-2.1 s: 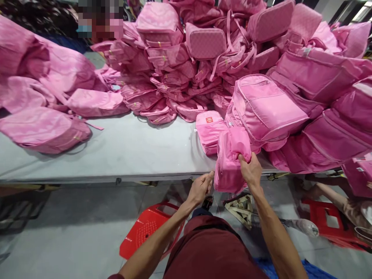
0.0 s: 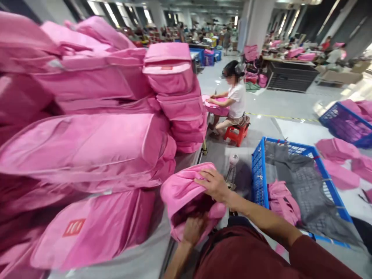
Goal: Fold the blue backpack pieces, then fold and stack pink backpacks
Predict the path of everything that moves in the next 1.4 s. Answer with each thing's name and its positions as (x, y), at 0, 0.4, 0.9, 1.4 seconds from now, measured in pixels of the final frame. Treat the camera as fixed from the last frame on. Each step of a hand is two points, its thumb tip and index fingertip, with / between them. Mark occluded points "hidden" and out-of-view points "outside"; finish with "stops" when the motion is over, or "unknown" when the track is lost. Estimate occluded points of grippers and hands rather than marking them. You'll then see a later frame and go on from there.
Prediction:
pink backpack: (192, 201) (229, 191) (227, 168) (231, 156)
left hand: (207, 221)/(207, 217) (229, 199)/(236, 196) (227, 157)/(230, 154) (226, 141)/(220, 150)
right hand: (197, 189)/(193, 181) (251, 180)/(245, 176) (243, 153)/(243, 159) (230, 141)/(236, 149)

